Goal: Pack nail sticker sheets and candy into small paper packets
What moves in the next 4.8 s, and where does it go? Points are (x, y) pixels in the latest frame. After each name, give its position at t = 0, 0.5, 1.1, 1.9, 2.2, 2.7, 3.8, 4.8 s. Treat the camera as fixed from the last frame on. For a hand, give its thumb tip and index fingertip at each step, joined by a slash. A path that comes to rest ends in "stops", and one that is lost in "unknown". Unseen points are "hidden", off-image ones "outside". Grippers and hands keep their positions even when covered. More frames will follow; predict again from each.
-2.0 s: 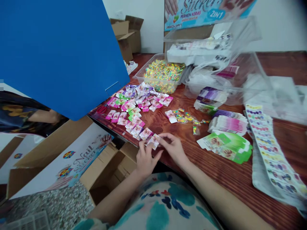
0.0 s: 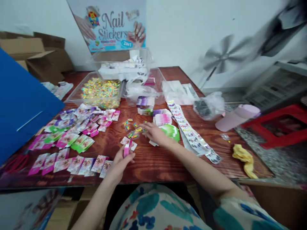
pink paper packet: (127, 149) (133, 153) (150, 146) (130, 150) (132, 154) (125, 152) (123, 153) (125, 155)
nail sticker sheet: hidden (185, 124) (165, 159) (144, 163) (147, 159) (140, 162) (136, 155) (137, 156)
left hand: (136, 154)/(133, 148) (144, 155)/(141, 157) (166, 149)/(157, 146) (144, 152)/(139, 150) (147, 159)/(141, 151) (137, 155)/(134, 155) (136, 151)/(130, 150) (137, 152)/(131, 150)
right hand: (144, 132)/(140, 125) (181, 123)/(178, 119) (168, 133)/(166, 134) (152, 164)/(144, 150) (155, 150)/(143, 148) (149, 165)/(137, 160) (142, 156)/(135, 158) (139, 151)/(137, 152)

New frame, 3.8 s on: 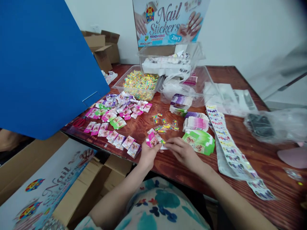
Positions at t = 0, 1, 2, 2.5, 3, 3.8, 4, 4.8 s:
pink paper packet: (152, 140) (152, 142) hidden hidden (166, 144) (171, 150) (172, 150) (164, 153)

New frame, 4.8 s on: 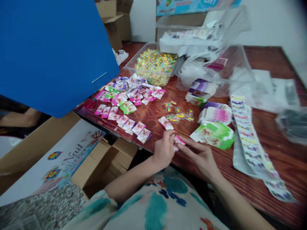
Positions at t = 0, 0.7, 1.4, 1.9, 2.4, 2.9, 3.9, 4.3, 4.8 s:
pink paper packet: (177, 142) (180, 146) (181, 145) (173, 130) (145, 121) stops
pink paper packet: (166, 123) (166, 123) (166, 123) (166, 123) (164, 121) (174, 139) (175, 144) (181, 147) (183, 135)
nail sticker sheet: hidden hidden hidden hidden hidden hidden (250, 133) (254, 138) (200, 152)
left hand: (173, 137)/(174, 132) (177, 141)/(181, 136) (176, 137)/(177, 137) (174, 135)/(172, 128) (150, 127)/(150, 121) (170, 142)/(173, 132) (182, 145)/(182, 142) (193, 148)/(190, 148) (207, 140)/(195, 139)
right hand: (181, 146)/(178, 137) (187, 146)/(182, 141) (191, 142)/(184, 138) (180, 128)/(176, 124) (163, 121)/(165, 118) (179, 125)/(175, 124) (245, 130)/(243, 121) (264, 122)/(260, 124) (215, 132)/(206, 129)

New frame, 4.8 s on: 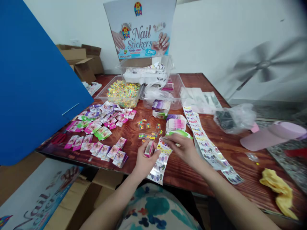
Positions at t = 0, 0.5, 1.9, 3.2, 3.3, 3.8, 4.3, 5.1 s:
pink paper packet: (149, 149) (137, 145) (135, 153) (147, 151) (149, 152) stops
nail sticker sheet: (160, 161) (149, 157) (145, 157) (153, 145) (149, 149) (150, 151) hidden hidden
small clear candy sachet: hidden hidden (145, 142) (154, 145) (150, 149) (150, 152) hidden hidden
left hand: (163, 149)/(155, 150) (151, 149)/(145, 148) (143, 155)/(138, 153) (148, 155)/(145, 150) (148, 156)/(146, 151) (150, 157)/(146, 152) (151, 157)/(147, 152) (157, 157)/(149, 152)
right hand: (165, 141)/(162, 140) (157, 156)/(150, 147) (146, 141)/(145, 142) (158, 144)/(157, 141) (154, 148)/(152, 147) (151, 148)/(148, 149) (151, 152)/(143, 149) (152, 151)/(151, 138)

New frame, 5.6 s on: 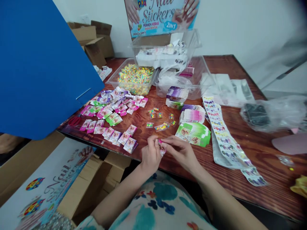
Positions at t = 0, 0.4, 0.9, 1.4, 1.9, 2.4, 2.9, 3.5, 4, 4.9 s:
pink paper packet: (162, 147) (163, 149) (161, 150) (134, 126) (132, 129) stops
pink paper packet: hidden hidden hidden hidden (131, 107) (137, 105) (154, 143) (165, 145) (168, 137) (152, 133)
nail sticker sheet: hidden hidden hidden hidden hidden hidden (218, 120) (226, 130) (180, 153) (166, 151)
left hand: (156, 141)/(157, 137) (157, 142)/(158, 137) (155, 141)/(157, 138) (115, 118)/(116, 117) (130, 112)/(132, 106) (141, 110)/(139, 102) (162, 148)/(159, 140) (181, 147)/(171, 146) (183, 140)/(174, 138) (166, 140)/(159, 137)
right hand: (164, 145)/(160, 143) (166, 144)/(161, 142) (163, 151)/(157, 143) (136, 121)/(134, 120) (138, 108)/(135, 108) (151, 107)/(149, 106) (202, 112)/(198, 109) (238, 116)/(232, 119) (191, 135)/(183, 133) (171, 162)/(165, 141)

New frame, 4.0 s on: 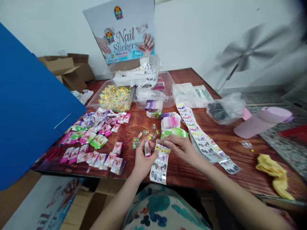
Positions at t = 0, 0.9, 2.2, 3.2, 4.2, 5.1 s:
pink paper packet: (147, 149) (134, 149) (136, 165) (143, 159) (148, 159) (149, 157)
nail sticker sheet: (160, 163) (149, 164) (148, 166) (154, 147) (147, 155) hidden
small clear candy sachet: hidden hidden (143, 142) (153, 148) hidden hidden
left hand: (161, 150)/(153, 149) (147, 152)/(141, 151) (143, 166)/(138, 165) (149, 160)/(142, 157) (151, 162)/(145, 156) (152, 161)/(147, 157)
right hand: (165, 144)/(160, 143) (155, 173)/(146, 154) (144, 143)/(142, 141) (152, 147)/(154, 142) (148, 153)/(144, 155) (154, 160)/(139, 157)

